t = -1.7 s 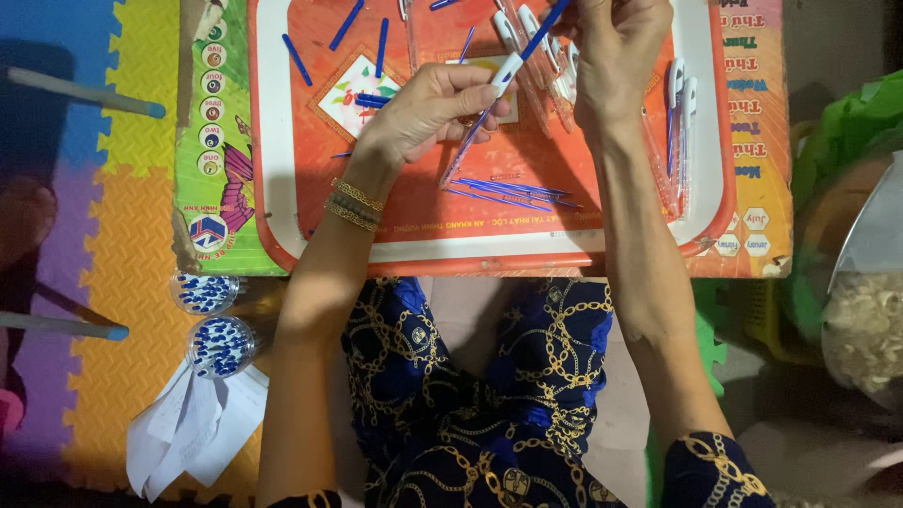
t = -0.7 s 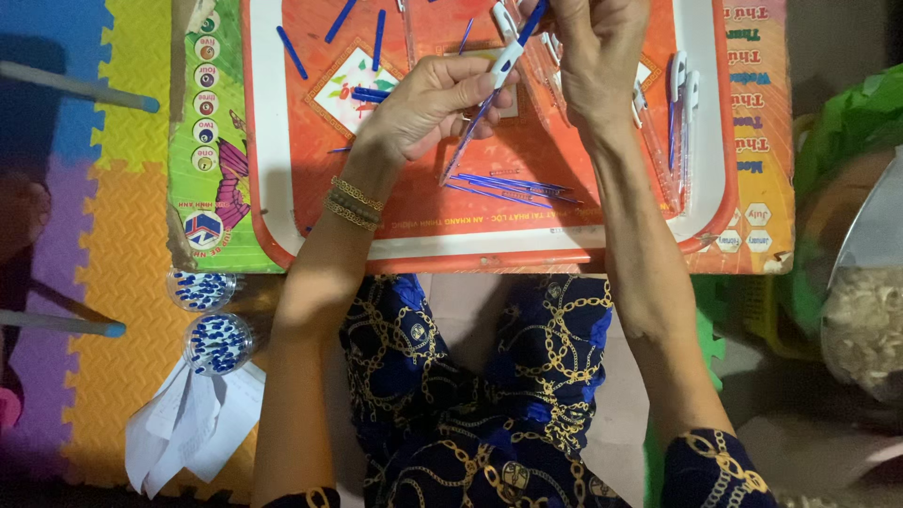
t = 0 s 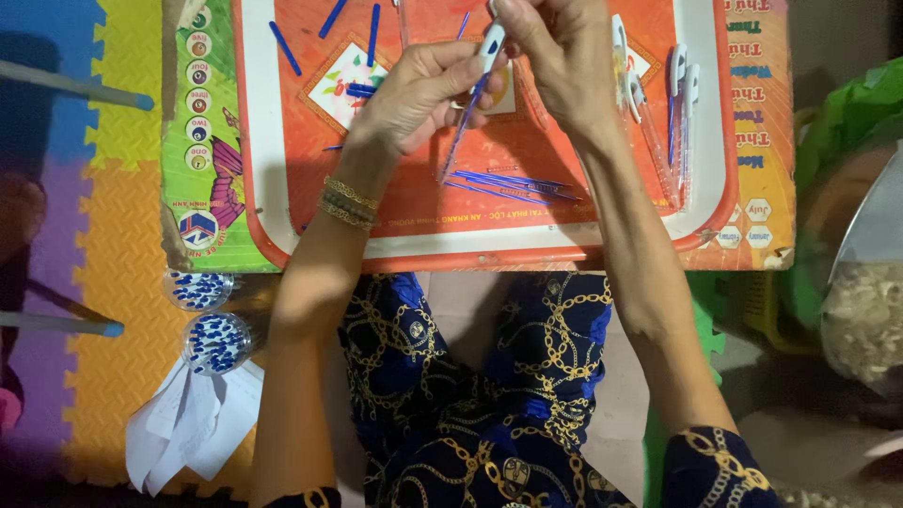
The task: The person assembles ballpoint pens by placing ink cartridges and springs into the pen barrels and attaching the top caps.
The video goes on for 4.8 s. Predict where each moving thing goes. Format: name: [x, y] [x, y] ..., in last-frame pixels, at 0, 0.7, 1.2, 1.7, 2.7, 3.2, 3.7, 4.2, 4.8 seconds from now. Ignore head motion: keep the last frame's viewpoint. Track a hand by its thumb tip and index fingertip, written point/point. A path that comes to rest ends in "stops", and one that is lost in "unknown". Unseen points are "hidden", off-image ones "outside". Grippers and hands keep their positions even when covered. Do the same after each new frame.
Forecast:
left hand: [487, 65]/[509, 66] [484, 55]/[507, 55] [478, 57]/[494, 58] [483, 55]/[509, 54] [475, 56]/[492, 57] [483, 60]/[507, 64] [478, 58]/[507, 66] [478, 57]/[507, 68] [473, 49]/[497, 56]
right hand: outside/[502, 28] outside/[510, 14] outside/[498, 35] outside/[516, 16] [500, 1]/[501, 27] outside/[519, 12] outside/[511, 9] outside/[518, 17] outside/[506, 25]

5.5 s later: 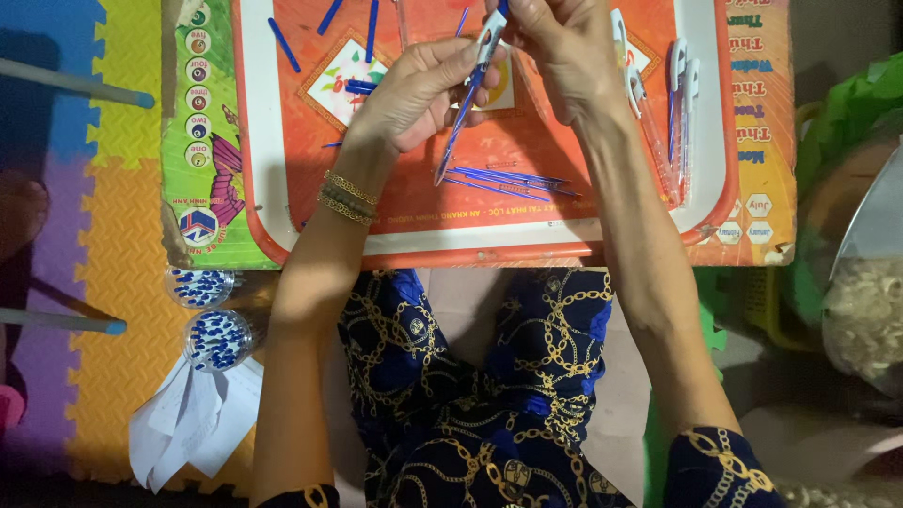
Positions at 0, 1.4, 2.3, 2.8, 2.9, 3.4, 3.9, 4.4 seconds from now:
clear pen barrel with white clip: [468, 96] [141, 168] [177, 267] hidden hidden hidden hidden hidden
thin blue ink refill: hidden hidden hidden hidden hidden [500, 154] [515, 140] [574, 53]
left hand: [481, 52]/[505, 57] [64, 130]/[76, 133] [180, 259]/[164, 256] [231, 263]/[219, 254] [233, 264]/[233, 269] [111, 235]/[82, 216] [413, 132]/[406, 130] [464, 110]/[472, 98]

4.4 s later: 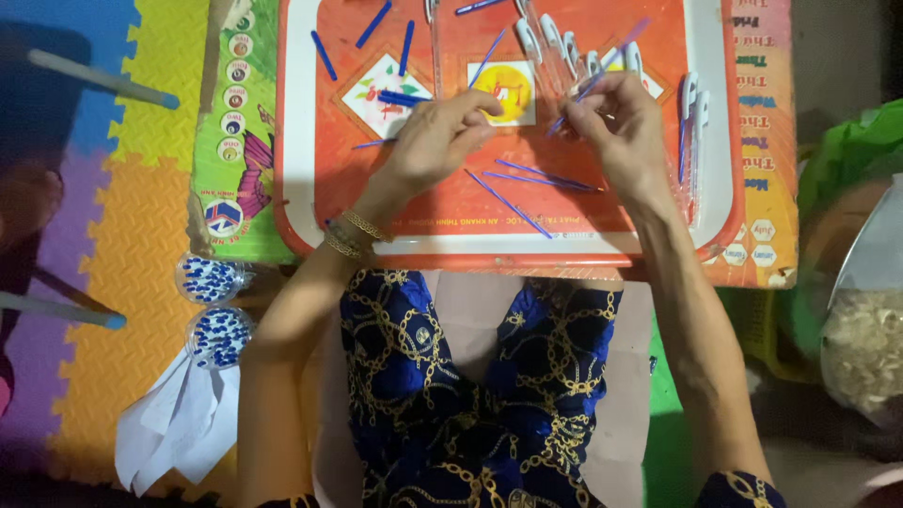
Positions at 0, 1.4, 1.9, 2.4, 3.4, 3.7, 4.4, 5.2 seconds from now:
thin blue ink refill: [595, 79] [588, 90] [590, 91] [579, 115] [670, 87] [690, 86] [734, 23] outside
left hand: [488, 126]/[496, 115] [517, 138]/[523, 136] [517, 141]/[525, 134] [519, 142]/[524, 129] [532, 47]/[540, 16] [523, 49]/[538, 31] [543, 77]/[572, 40] [538, 73]/[556, 47]
right hand: [568, 103]/[583, 100] [553, 106]/[571, 110] [552, 109]/[567, 106] [552, 111]/[540, 126] [653, 76]/[630, 82] [690, 71]/[670, 74] [703, 5]/[688, 20] outside

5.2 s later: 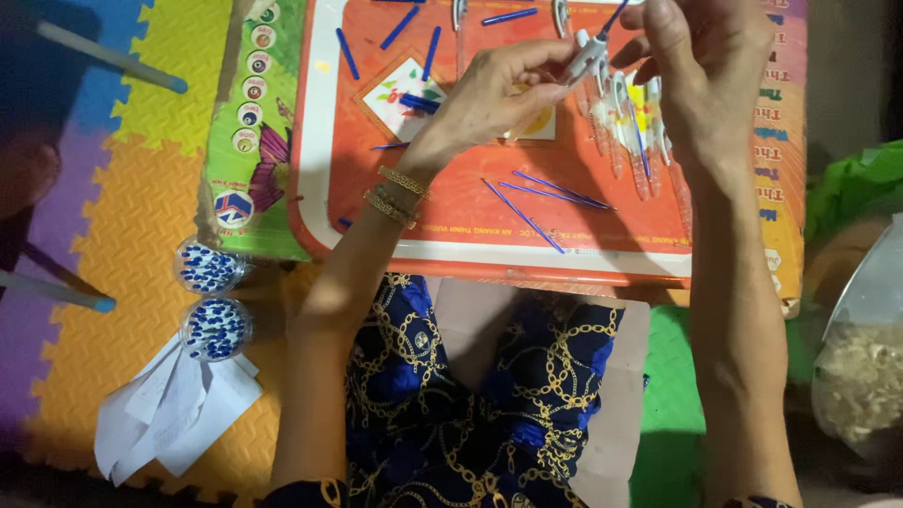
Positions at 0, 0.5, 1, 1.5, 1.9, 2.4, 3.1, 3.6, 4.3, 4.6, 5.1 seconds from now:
clear pen barrel with white top: [576, 73] [471, 55] [452, 41] [518, 11] [510, 63] [493, 71] [493, 69] [501, 73] [500, 81] [507, 88] [513, 94]
blue pen plunger tube: [420, 102] [465, 86] [515, 70] [568, 51] [556, 39] [572, 45] [593, 35] [602, 29] [598, 34] stops
left hand: [565, 90]/[586, 66] [486, 35]/[489, 10] [468, 1]/outside outside [530, 44]/[545, 1] [515, 43]/[528, 4] [506, 37]/[527, 11] [512, 47]/[534, 21] [520, 76]/[538, 36] [521, 71]/[541, 54] [525, 77]/[545, 63]
right hand: outside/[641, 14] [548, 26]/[540, 44] [465, 115]/[476, 107] [568, 61]/[570, 60] [551, 61]/[557, 30] [569, 43]/[571, 38] [596, 24]/[590, 32] [604, 23]/[605, 16] [599, 25]/[607, 10] [620, 16]/[608, 10] [618, 21]/[606, 9]

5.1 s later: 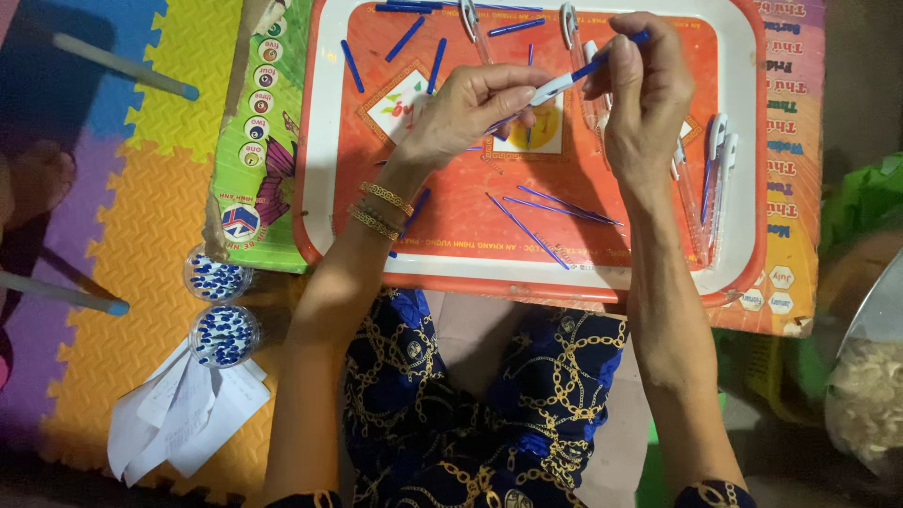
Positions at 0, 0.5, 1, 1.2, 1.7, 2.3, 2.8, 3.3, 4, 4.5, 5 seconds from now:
clear pen barrel with white top: [519, 110] [530, 112] [524, 88] [527, 106] [518, 111] [509, 112] [493, 112] [498, 123] [526, 136] [499, 87] [472, 58]
blue pen plunger tube: [608, 56] [617, 57] outside [595, 14] [591, 22] [548, 54] [521, 33] [537, 8] [611, 39] hidden hidden
bunch of clear pens with white clips: hidden hidden hidden hidden hidden [674, 149] [674, 149] [674, 149] [674, 149] [674, 149] [579, 125]
empty clear pen barrel with white clip: [692, 201] [692, 201] [692, 201] [692, 201] [692, 201] [692, 201] [692, 201] [692, 201] [692, 201] [690, 217] [689, 231]
left hand: [531, 94]/[552, 79] [545, 105]/[565, 80] [545, 65]/[568, 16] [545, 80]/[567, 35] [537, 87]/[562, 43] [533, 79]/[552, 45] [505, 52]/[510, 77] [516, 52]/[539, 32] [547, 90]/[577, 69] [504, 48]/[516, 5] [465, 10]/outside
right hand: [626, 41]/[614, 28] [640, 46]/[629, 18] outside outside [608, 9]/outside [562, 34]/[569, 4] [514, 86]/[545, 24] [570, 32]/outside [612, 8]/outside [659, 3]/outside [584, 140]/[588, 157]

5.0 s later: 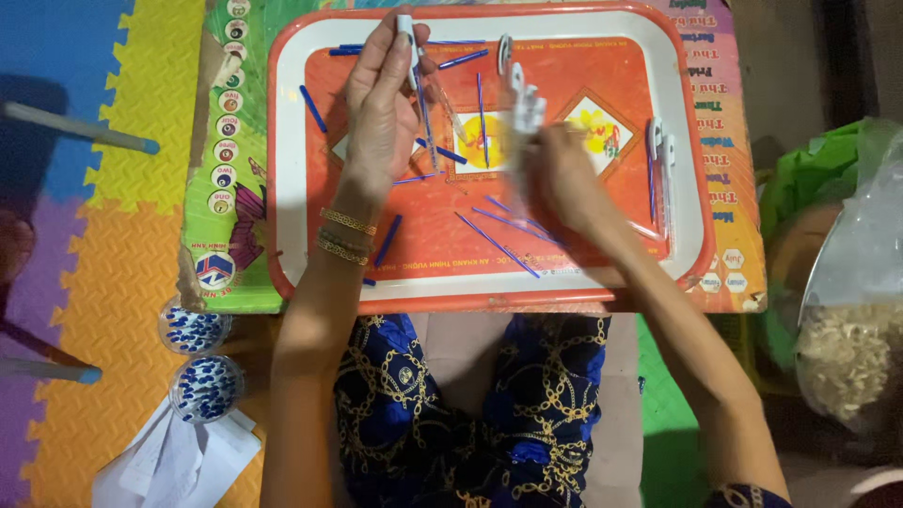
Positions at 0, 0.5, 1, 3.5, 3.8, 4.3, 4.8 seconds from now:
clear pen barrel with white top: [419, 90] [420, 89] [412, 89] [437, 101] [452, 119] [462, 137] [466, 139]
blue pen plunger tube: hidden hidden hidden hidden [565, 37] [544, 47] [540, 49]
bunch of clear pens with white clips: [525, 141] [469, 150] stops
empty clear pen barrel with white clip: [638, 226] [563, 220] stops
pair of clear pens with white clips: [660, 183] [673, 163] [621, 164] [555, 186] stops
left hand: [406, 49]/[405, 15] [409, 49]/[408, 15] [400, 45]/[396, 8] [448, 69]/[460, 33] [460, 92]/[472, 51] [477, 109]/[492, 76] [477, 114]/[491, 79]
right hand: [533, 154]/[539, 169] [617, 149]/[624, 147] [602, 168]/[607, 175] [821, 128]/[800, 123] [573, 5]/outside [550, 26]/[536, 21] [545, 36]/[543, 9]

